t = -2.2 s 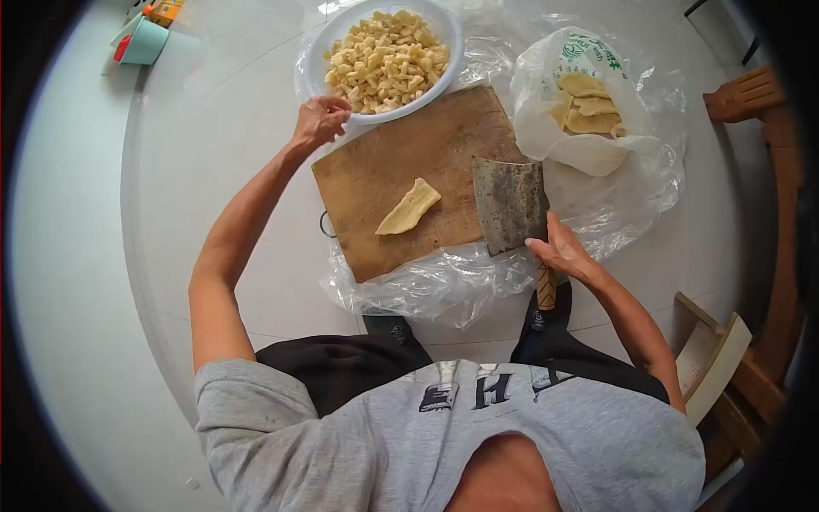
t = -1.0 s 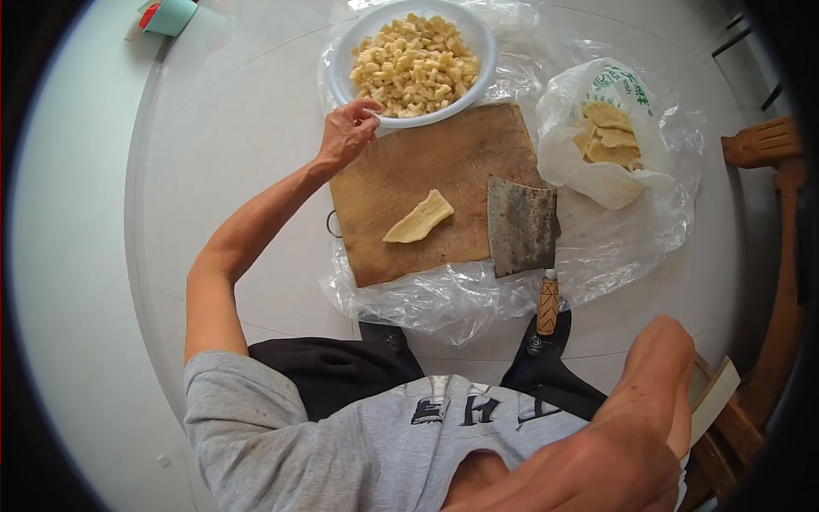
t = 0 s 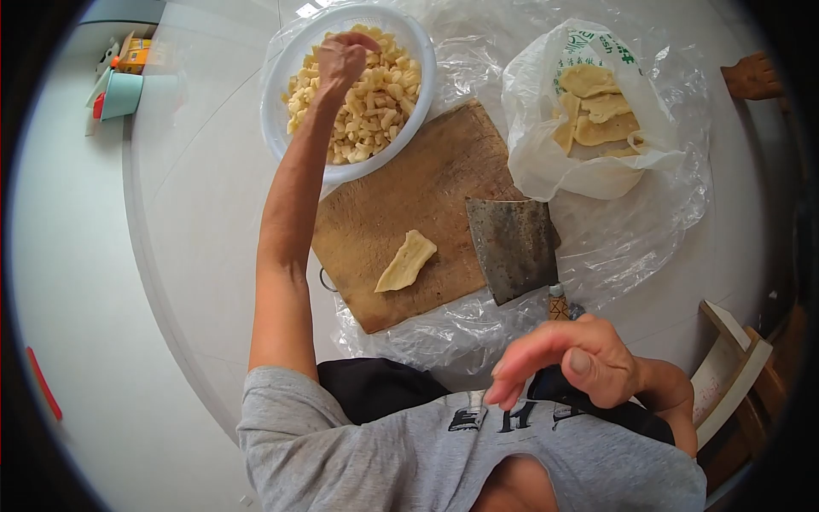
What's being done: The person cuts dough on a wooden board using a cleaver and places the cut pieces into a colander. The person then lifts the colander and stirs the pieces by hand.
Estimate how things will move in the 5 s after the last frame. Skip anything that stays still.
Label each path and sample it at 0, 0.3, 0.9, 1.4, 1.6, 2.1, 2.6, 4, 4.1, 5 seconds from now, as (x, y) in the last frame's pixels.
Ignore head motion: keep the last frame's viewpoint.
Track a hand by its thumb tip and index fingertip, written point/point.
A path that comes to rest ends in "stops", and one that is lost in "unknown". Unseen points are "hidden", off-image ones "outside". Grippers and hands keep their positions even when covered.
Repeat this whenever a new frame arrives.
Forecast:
small dough piece: hidden hidden hidden hidden hidden hidden (326, 45) (462, 182) (462, 182) (449, 184)
left hand: (357, 52)/(377, 41) (361, 58)/(365, 41) (384, 145)/(391, 138) (384, 213)/(384, 194) (415, 272)/(410, 225) (332, 45)/(341, 33) (325, 46)/(330, 38) (459, 194)/(455, 182) (459, 193)/(455, 183) (448, 185)/(456, 175)
right hand: (565, 361)/(499, 364) (549, 301)/(509, 317) (551, 281)/(566, 247) (541, 283)/(561, 244) (540, 278)/(556, 252) (534, 278)/(551, 259) (536, 270)/(554, 253) (549, 280)/(560, 267) (543, 272)/(553, 260) (554, 291)/(564, 278)

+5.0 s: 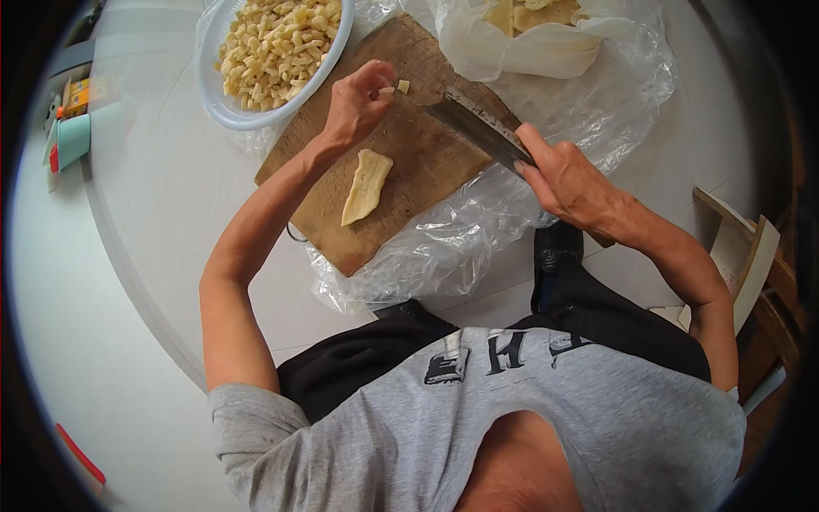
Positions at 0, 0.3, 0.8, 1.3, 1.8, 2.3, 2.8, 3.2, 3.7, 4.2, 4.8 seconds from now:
cleaver with wooden handle: (489, 136) (498, 142) (497, 145) (494, 147) (501, 147) (463, 141) (442, 131) (414, 116) (456, 145) (441, 137) (445, 117)
flat slab of dough: (366, 186) (366, 186) (366, 186) (376, 174) (416, 135) (419, 140) (419, 149) (416, 151) (419, 154) (420, 154) (421, 138)
left hand: (387, 92)/(393, 81) (391, 86)/(398, 77) (251, 29)/(248, 23) (384, 192)/(368, 147) (418, 150)/(416, 121) (423, 148)/(429, 126) (417, 146)/(426, 127) (417, 150)/(419, 130) (418, 152)/(421, 137) stops
right hand: (525, 167)/(532, 149) (534, 168)/(541, 151) (531, 171)/(542, 154) (529, 175)/(536, 156) (535, 176)/(539, 157) (529, 183)/(504, 146) (500, 172)/(489, 146) (473, 143)/(460, 125) (521, 180)/(505, 155) (507, 175)/(493, 150) (502, 154)/(489, 131)

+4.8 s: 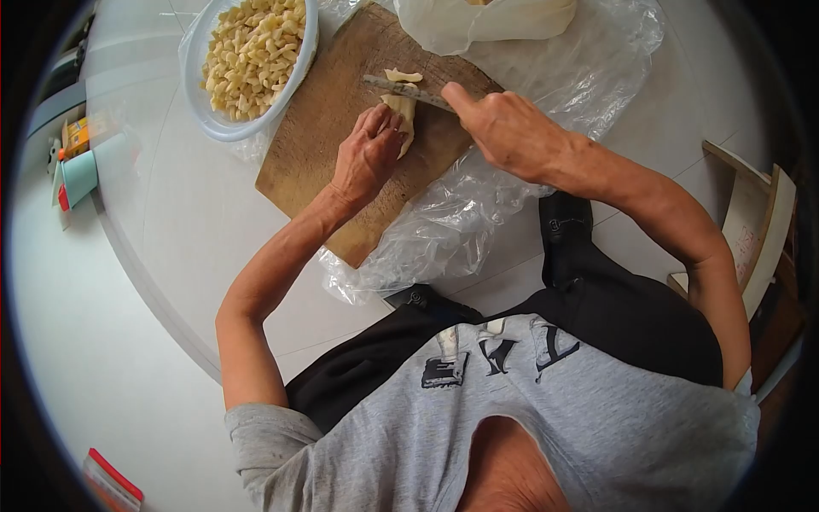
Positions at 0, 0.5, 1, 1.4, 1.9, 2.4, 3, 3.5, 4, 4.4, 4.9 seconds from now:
cleaver with wooden handle: (416, 95) (419, 121) (392, 110) (410, 95) (414, 128) (370, 117) (422, 130) (408, 128) (395, 103) (416, 125) (405, 134)
flat slab of dough: (403, 120) (407, 141) (404, 137) (403, 121) (407, 146) (405, 144) (406, 145) (404, 147) (403, 130) (404, 143) (400, 151)
left hand: (400, 137)/(402, 120) (398, 140)/(408, 124) (395, 143)/(403, 130) (398, 142)/(405, 124) (397, 148)/(408, 131) (398, 140)/(407, 125) (396, 148)/(401, 130) (393, 150)/(402, 132) (394, 147)/(400, 130) (392, 151)/(394, 142) (390, 157)/(402, 141)
right hand: (482, 123)/(463, 101) (498, 148)/(474, 124) (462, 130)/(444, 112) (480, 122)/(458, 100) (492, 151)/(468, 129) (435, 122)/(416, 105) (498, 148)/(478, 129) (486, 147)/(462, 129) (460, 119)/(438, 99) (492, 145)/(474, 125) (480, 152)/(459, 135)

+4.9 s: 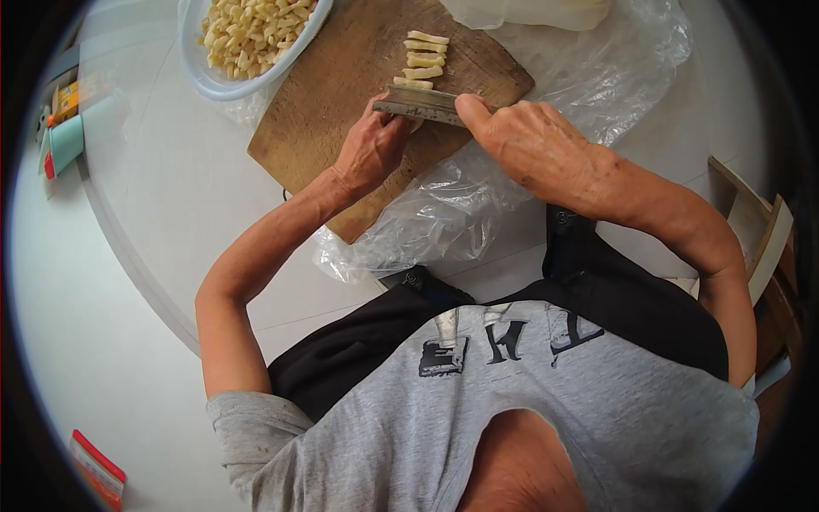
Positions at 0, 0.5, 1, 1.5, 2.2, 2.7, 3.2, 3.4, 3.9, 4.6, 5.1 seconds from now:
cleaver with wooden handle: (429, 106) (427, 80) (512, 92) (528, 87) (533, 87) (527, 103) (491, 88) (498, 94) (471, 95) (490, 107) (521, 102)
flat slab of dough: (415, 124) (410, 110) (378, 129) (378, 138) stops
left hand: (403, 129)/(417, 114) (410, 129)/(398, 95) (377, 152)/(371, 120) (415, 92)/(422, 71) (422, 91)/(422, 61) (432, 94)/(408, 72) (429, 93)/(405, 77) (429, 92)/(405, 77) (426, 95)/(403, 87) (389, 83)/(380, 65) (434, 86)/(423, 62)
right hand: (507, 136)/(489, 114) (485, 110)/(473, 86) (549, 131)/(553, 107) (560, 126)/(570, 111) (562, 128)/(571, 112) (563, 143)/(566, 121) (540, 125)/(541, 109) (546, 134)/(548, 117) (526, 131)/(522, 114) (559, 149)/(548, 130) (565, 142)/(565, 124)

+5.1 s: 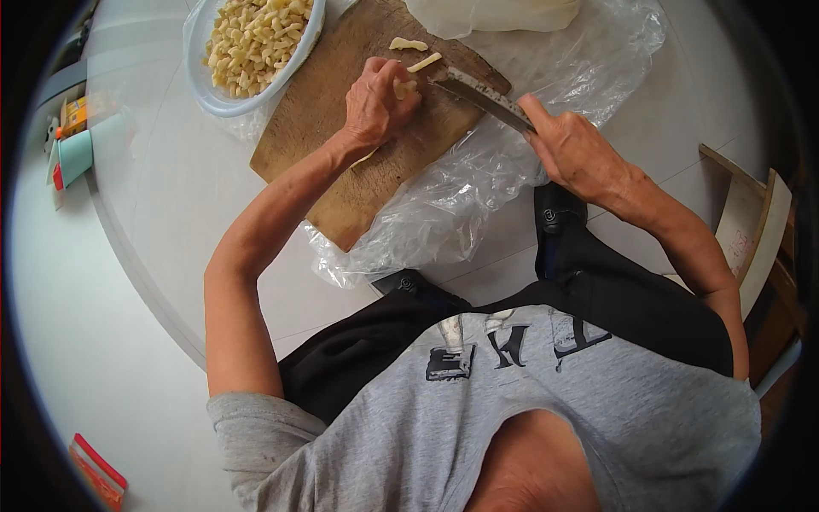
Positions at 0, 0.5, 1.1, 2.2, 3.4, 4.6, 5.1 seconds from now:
cleaver with wooden handle: (490, 101) (494, 101) (493, 100) (458, 71) (479, 92) (491, 95) (442, 112)
flat slab of dough: (365, 156) (365, 156) (365, 156) (365, 156) (365, 156) (415, 104) (413, 91)
bunch of dough strips: (404, 87) (362, 81) hidden hidden hidden hidden hidden
left hand: (415, 96)/(403, 74) (372, 82)/(365, 72) (297, 15)/outside (420, 72)/(411, 67) (230, 10)/outside (411, 127)/(410, 103) (412, 129)/(414, 115)
right hand: (536, 135)/(534, 117) (535, 134)/(538, 115) (537, 133)/(540, 114) (494, 82)/(500, 68) (533, 122)/(529, 105) (539, 131)/(524, 98) (519, 151)/(498, 120)

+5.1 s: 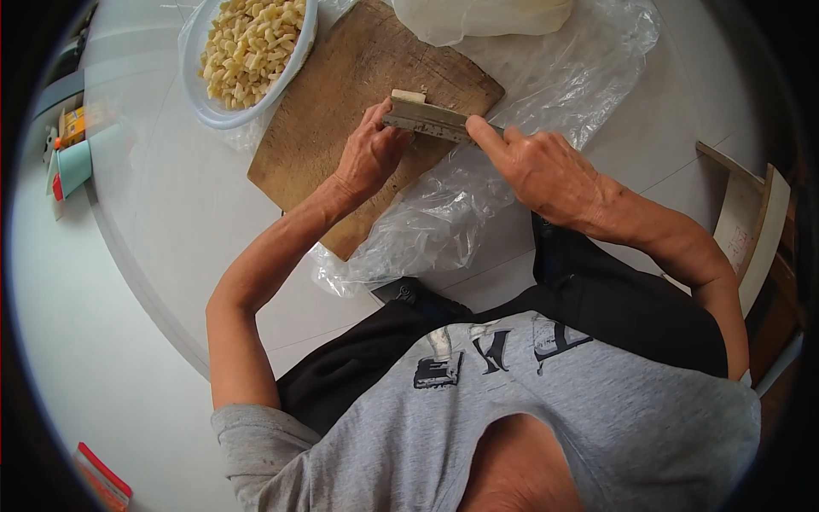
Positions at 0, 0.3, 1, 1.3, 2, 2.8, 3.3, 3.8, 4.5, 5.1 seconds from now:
cleaver with wooden handle: (435, 122) (430, 120) (422, 94) (428, 122) (389, 111) (423, 128) (385, 116) (426, 127) (410, 134) (399, 132)
left hand: (406, 138)/(408, 124) (405, 137)/(411, 121) (404, 135)/(406, 118) (402, 137)/(406, 125) (401, 144)/(405, 127) (399, 142)/(404, 131) (398, 147)/(405, 134) (397, 150)/(400, 138) (395, 150)/(401, 134) (382, 160)/(391, 143)
right hand: (513, 158)/(491, 128) (515, 158)/(476, 122) (490, 127)/(472, 101) (504, 152)/(486, 128) (458, 128)/(443, 112) (497, 153)/(478, 132) (453, 127)/(439, 115) (498, 150)/(480, 131) (474, 156)/(460, 139) (456, 144)/(437, 122)

